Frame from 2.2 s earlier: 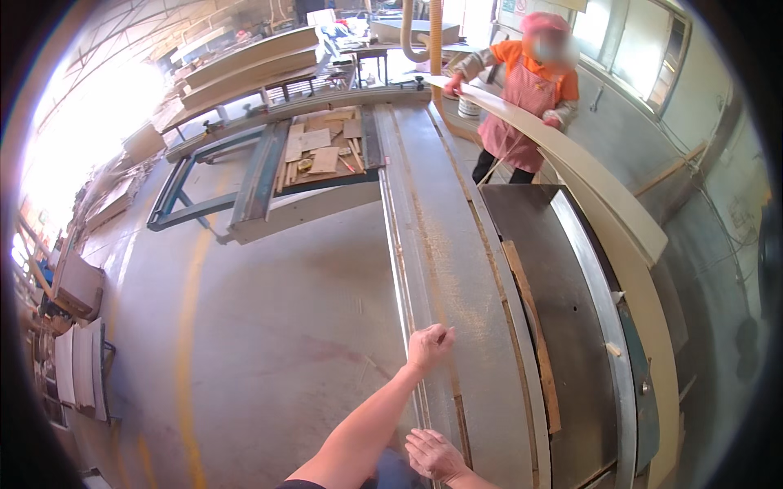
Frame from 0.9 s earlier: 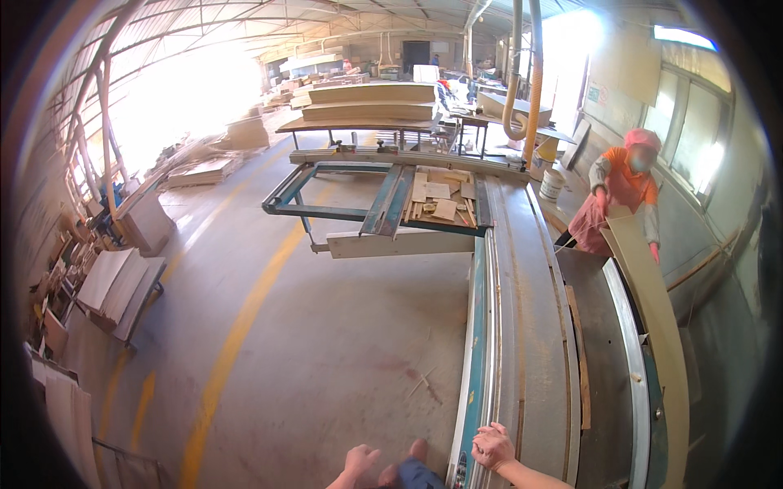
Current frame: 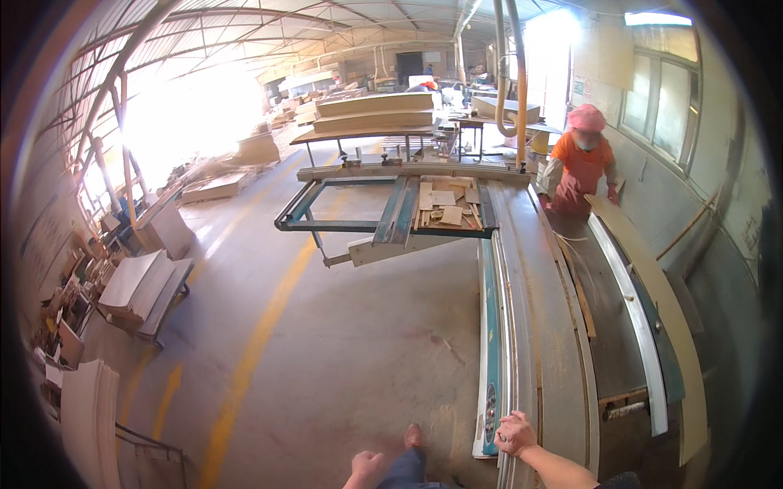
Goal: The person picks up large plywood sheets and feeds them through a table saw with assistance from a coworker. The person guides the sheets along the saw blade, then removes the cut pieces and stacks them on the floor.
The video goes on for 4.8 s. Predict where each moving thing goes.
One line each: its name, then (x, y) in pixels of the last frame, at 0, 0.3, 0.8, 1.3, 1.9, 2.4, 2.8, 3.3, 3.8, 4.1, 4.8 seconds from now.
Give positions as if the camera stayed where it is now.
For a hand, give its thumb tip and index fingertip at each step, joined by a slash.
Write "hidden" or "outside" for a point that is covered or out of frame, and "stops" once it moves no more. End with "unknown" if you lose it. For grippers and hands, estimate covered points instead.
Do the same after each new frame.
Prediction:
sliding saw table with teal frame: (489, 226) (499, 248) (490, 255) (473, 276) (441, 341) (441, 446) stops
left hand: (378, 455)/(375, 458) (368, 468)/(369, 475) (367, 468)/(364, 472) outside outside outside unknown
right hand: (498, 433)/(501, 435) (499, 456)/(501, 456) (509, 474)/(511, 475) outside outside outside outside unknown

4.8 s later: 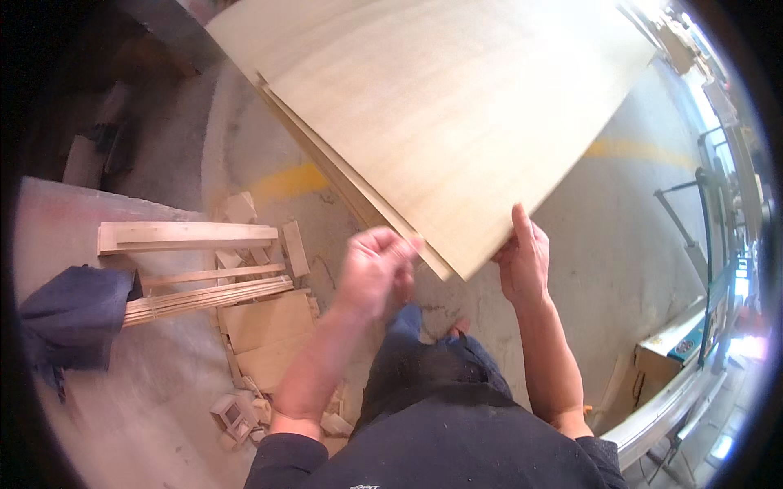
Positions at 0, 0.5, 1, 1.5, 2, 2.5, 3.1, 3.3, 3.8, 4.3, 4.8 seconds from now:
large plywood sheets: (489, 104) (580, 186) (595, 172) (629, 209) (659, 249) (659, 262) (660, 260) (682, 272) (691, 278) (700, 334) (681, 408)
left hand: (418, 238)/(404, 257) (514, 342)/(510, 344) (363, 210)/(345, 203) (389, 222)/(398, 216) (535, 363)/(529, 358) (572, 289)/(570, 297) (586, 135)/(579, 142) (593, 120)/(586, 127) (625, 133)/(620, 134) (672, 215)/(671, 218) (698, 349)/(695, 350)
right hand: (518, 206)/(492, 211) (603, 313)/(591, 309) (599, 336)/(594, 321) (639, 372)/(617, 345) (598, 376)/(595, 358) (620, 389)/(618, 385) (629, 414)/(626, 414) (658, 417)/(652, 420) (674, 397)/(667, 404) (647, 461)/(641, 463) outside

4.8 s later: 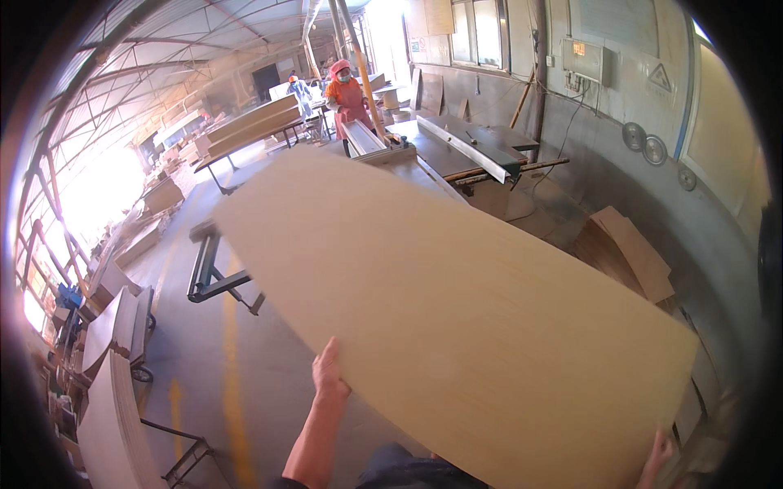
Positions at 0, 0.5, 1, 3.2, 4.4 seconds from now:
large plywood sheets: (440, 306) (517, 288) (521, 271) (499, 286) (496, 228)
left hand: (330, 341)/(338, 338) (446, 291)/(450, 294) (449, 267)/(450, 276) (456, 139)/(441, 95) (445, 245)/(426, 239)
right hand: (657, 429)/(655, 431) (654, 465)/(647, 474) (649, 452)/(641, 464) (635, 424)/(635, 430) (632, 400)/(648, 394)

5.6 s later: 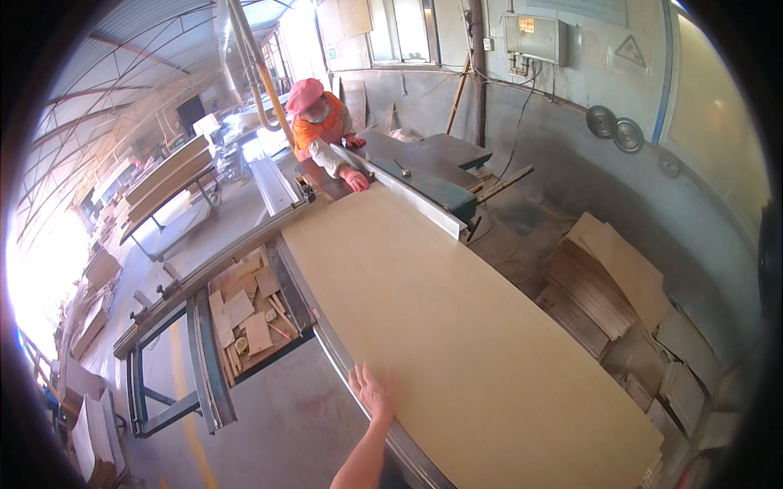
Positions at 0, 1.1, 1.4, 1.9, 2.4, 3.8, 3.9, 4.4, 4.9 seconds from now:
large plywood sheets: (453, 336) (409, 290) (412, 290) (387, 274) (395, 280) (419, 296) (417, 299) (425, 320) (441, 328)
left hand: (390, 375)/(364, 364) (317, 293)/(313, 288) (320, 293)/(316, 289) (319, 293)/(315, 290) (322, 295)/(320, 291) (317, 289)/(314, 289) (317, 289)/(312, 289) (396, 388)/(377, 376) (399, 385)/(380, 376)
right hand: outside (412, 432)/(414, 424) (414, 434)/(415, 425) (411, 432)/(411, 420) (412, 437)/(411, 423) (416, 437)/(417, 427) (414, 437)/(415, 425) (415, 427)/(416, 417) (414, 424)/(417, 412)

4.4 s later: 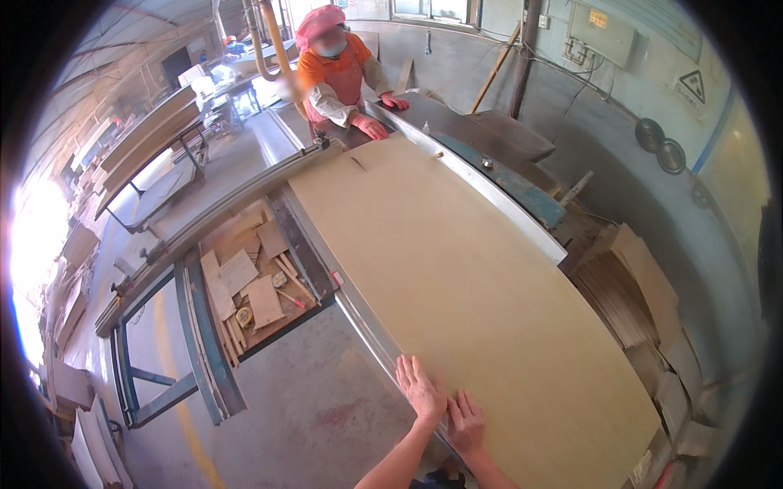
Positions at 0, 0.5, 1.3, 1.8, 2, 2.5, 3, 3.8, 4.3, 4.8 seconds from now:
large plywood sheets: (465, 293) (483, 303) (511, 325) (515, 335) (518, 338) (527, 358) (541, 375) (560, 389) (567, 396) (575, 409)
sliding saw table with teal frame: (306, 254) (310, 256) (328, 272) (325, 277) (326, 278) (347, 311) (355, 358) (394, 390) (415, 391) (469, 437)
left hand: (430, 367)/(410, 354) (434, 363)/(414, 354) (429, 359)/(404, 349) (424, 356)/(399, 346) (424, 353)/(397, 342) (497, 483)/(485, 477) outside outside outside outside
right hand: (451, 410)/(452, 398) (449, 406)/(452, 393) outside outside outside/(531, 486) (524, 486)/(531, 474) (521, 473)/(528, 459) (517, 468)/(518, 458) (509, 470)/(513, 461) (609, 452)/(611, 444)

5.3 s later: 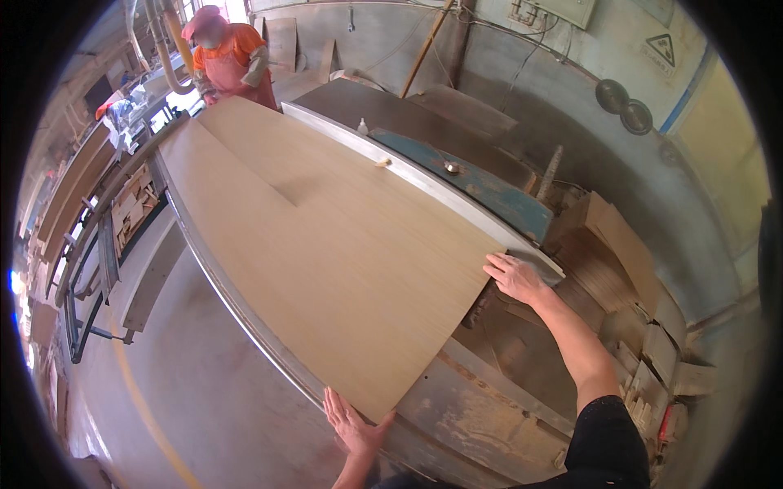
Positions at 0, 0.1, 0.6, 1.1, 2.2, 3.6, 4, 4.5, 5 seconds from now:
large plywood sheets: (324, 226) (320, 222) (297, 215) (256, 186) (233, 172) (169, 161) (165, 196) (162, 234) (148, 268)
sliding saw table with teal frame: (161, 189) (160, 189) (153, 188) (132, 160) (136, 137) (119, 122) (105, 141) (79, 182) (56, 227)
left hand: (389, 409)/(341, 388) (391, 409)/(343, 389) (380, 392)/(332, 371) (318, 362)/(269, 333) (267, 304)/(243, 278) (209, 291)/(209, 284) (225, 360)/(220, 352) (270, 407)/(266, 390) (262, 381)/(278, 386)
right hand: (498, 278)/(487, 266) (496, 276)/(483, 265) (477, 264)/(457, 258) (431, 228)/(409, 227) (377, 192)/(353, 195) (224, 283)/(215, 257) (244, 337)/(223, 311) (287, 383)/(264, 364) (316, 432)/(288, 421)

